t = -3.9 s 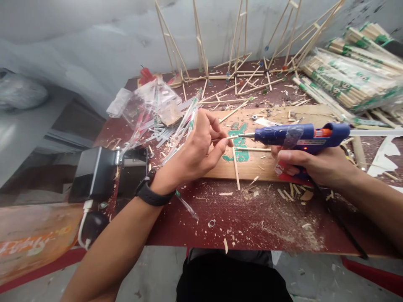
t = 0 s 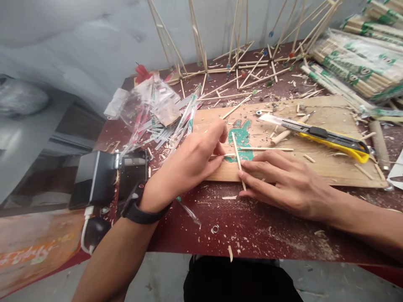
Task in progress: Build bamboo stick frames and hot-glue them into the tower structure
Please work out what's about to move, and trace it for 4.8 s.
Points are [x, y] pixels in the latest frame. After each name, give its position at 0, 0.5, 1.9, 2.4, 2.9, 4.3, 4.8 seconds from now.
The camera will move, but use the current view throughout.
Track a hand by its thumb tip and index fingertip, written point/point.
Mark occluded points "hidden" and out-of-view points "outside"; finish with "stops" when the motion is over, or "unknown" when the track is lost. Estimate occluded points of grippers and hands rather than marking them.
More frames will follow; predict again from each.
left hand: [217, 153]/[224, 149] [220, 154]/[229, 152] [233, 155]/[227, 149] [232, 154]/[228, 150] [223, 152]/[220, 142] [220, 152]/[224, 150] [221, 148]/[223, 147]

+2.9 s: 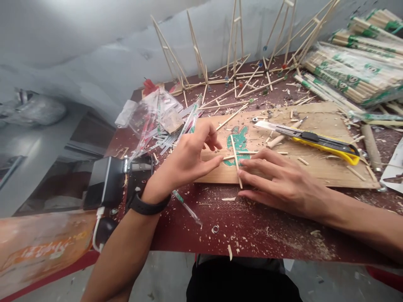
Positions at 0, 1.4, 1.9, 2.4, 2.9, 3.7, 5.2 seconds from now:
short bamboo stick: [224, 158] [223, 159] [221, 155] [216, 154] [214, 155] stops
bamboo crossbar stick: [237, 162] [236, 162] [233, 160] [229, 158] [227, 158] [224, 172] [224, 172]
short bamboo stick: [259, 153] [259, 153] [259, 153] [252, 154] [256, 146] [253, 153] [213, 130]
left hand: [221, 156]/[218, 147] [219, 156]/[221, 154] [219, 153]/[221, 152] [216, 152]/[218, 148] [215, 152]/[215, 148] [208, 140]/[199, 134] [214, 136]/[204, 130]
right hand: [240, 191]/[238, 177] [240, 187]/[235, 178] [242, 189]/[242, 178] [247, 171]/[249, 171] [250, 168]/[250, 157] [265, 160]/[248, 163] [323, 152]/[318, 140]

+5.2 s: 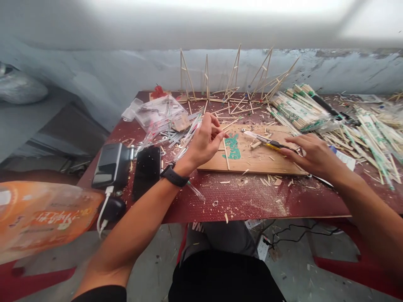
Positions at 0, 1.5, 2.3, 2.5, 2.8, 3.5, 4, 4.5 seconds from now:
yellow utility knife: [275, 145] [249, 140] [254, 140] [252, 142] [253, 140] [252, 145] [253, 141] [273, 130]
short bamboo stick: [219, 131] [228, 135] [232, 136] [232, 139] [234, 137] [236, 139] [237, 138] [221, 128]
left hand: [221, 134]/[218, 128] [244, 138]/[225, 134] [243, 136]/[226, 131] [245, 138]/[224, 135] [249, 139]/[227, 136] [250, 140]/[226, 136] [251, 140]/[227, 137] [226, 129]/[211, 122]
right hand: [281, 150]/[279, 144] [243, 143]/[249, 145] [252, 141]/[256, 146] [250, 144]/[253, 148] [254, 137]/[256, 142] [250, 147]/[251, 150] [255, 136]/[255, 140] [262, 127]/[267, 133]

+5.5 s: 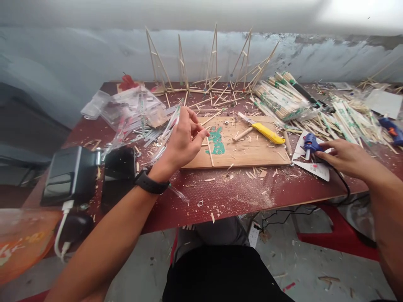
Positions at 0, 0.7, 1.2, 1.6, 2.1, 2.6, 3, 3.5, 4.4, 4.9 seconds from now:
blue hot glue gun: hidden [334, 122] [252, 139] [274, 127] [289, 125] [290, 115] [266, 112] [263, 119] [263, 127] [263, 127]
short bamboo stick: [202, 130] [202, 134] [196, 131] [123, 93] [60, 83] [139, 101] [184, 112] [209, 128] [215, 134] [216, 134]
clear and red chopstick wrapper: [315, 166] [297, 127] [220, 142] [153, 76] [85, 78] [136, 109] stops
left hand: [206, 132]/[197, 125] [221, 136]/[199, 123] [221, 129]/[192, 120] [149, 83]/[132, 87] [99, 87]/[52, 79] [118, 97]/[97, 87] [178, 121]/[182, 114] [206, 132]/[207, 127] [212, 137]/[212, 131] [212, 137]/[212, 131]

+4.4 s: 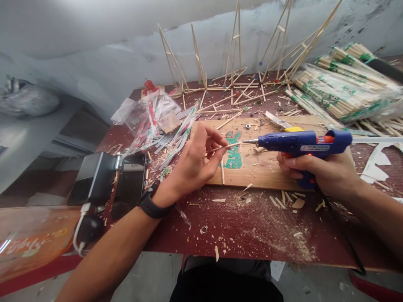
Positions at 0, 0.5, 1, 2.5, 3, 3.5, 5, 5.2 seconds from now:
blue hot glue gun: [306, 145] [305, 147] [304, 147] outside outside hidden hidden hidden
short bamboo stick: [203, 157] [203, 157] [203, 157] [203, 157] [203, 157] hidden [214, 153] [214, 154]
bamboo crossbar stick: [222, 169] [222, 169] [222, 169] [222, 169] [222, 169] [222, 169] [221, 158] [222, 158]
short bamboo stick: [227, 147] [227, 147] [228, 147] [154, 104] [205, 122] [211, 136] [238, 152] [238, 153]
left hand: [224, 150]/[221, 143] [223, 150]/[221, 144] [224, 150]/[220, 144] [164, 108]/[126, 105] [206, 132]/[177, 116] [218, 147]/[194, 121] [209, 153]/[214, 147] [210, 154]/[214, 147]
right hand: [281, 161]/[287, 163] [281, 161]/[288, 166] [281, 161]/[289, 166] outside [372, 174]/[383, 175] [209, 156]/[207, 159] [247, 154]/[244, 160] [247, 154]/[244, 160]

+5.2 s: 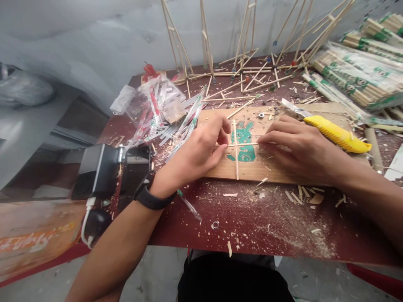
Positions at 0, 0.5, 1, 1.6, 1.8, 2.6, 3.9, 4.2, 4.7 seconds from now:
bamboo crossbar stick: [236, 150] [236, 149] [239, 152] [242, 158] stops
short bamboo stick: [253, 144] [253, 144] [254, 147] [251, 153] stops
left hand: [222, 146]/[228, 138] [223, 144]/[229, 139] [226, 145]/[231, 142] [232, 151]/[236, 147] [232, 152]/[235, 147] [235, 152]/[234, 147] stops
right hand: [263, 145]/[259, 153] [264, 145]/[259, 154] [258, 149]/[256, 153] [255, 153]/[255, 159] [256, 153]/[255, 160] [253, 152]/[259, 162] [252, 151]/[255, 159] stops

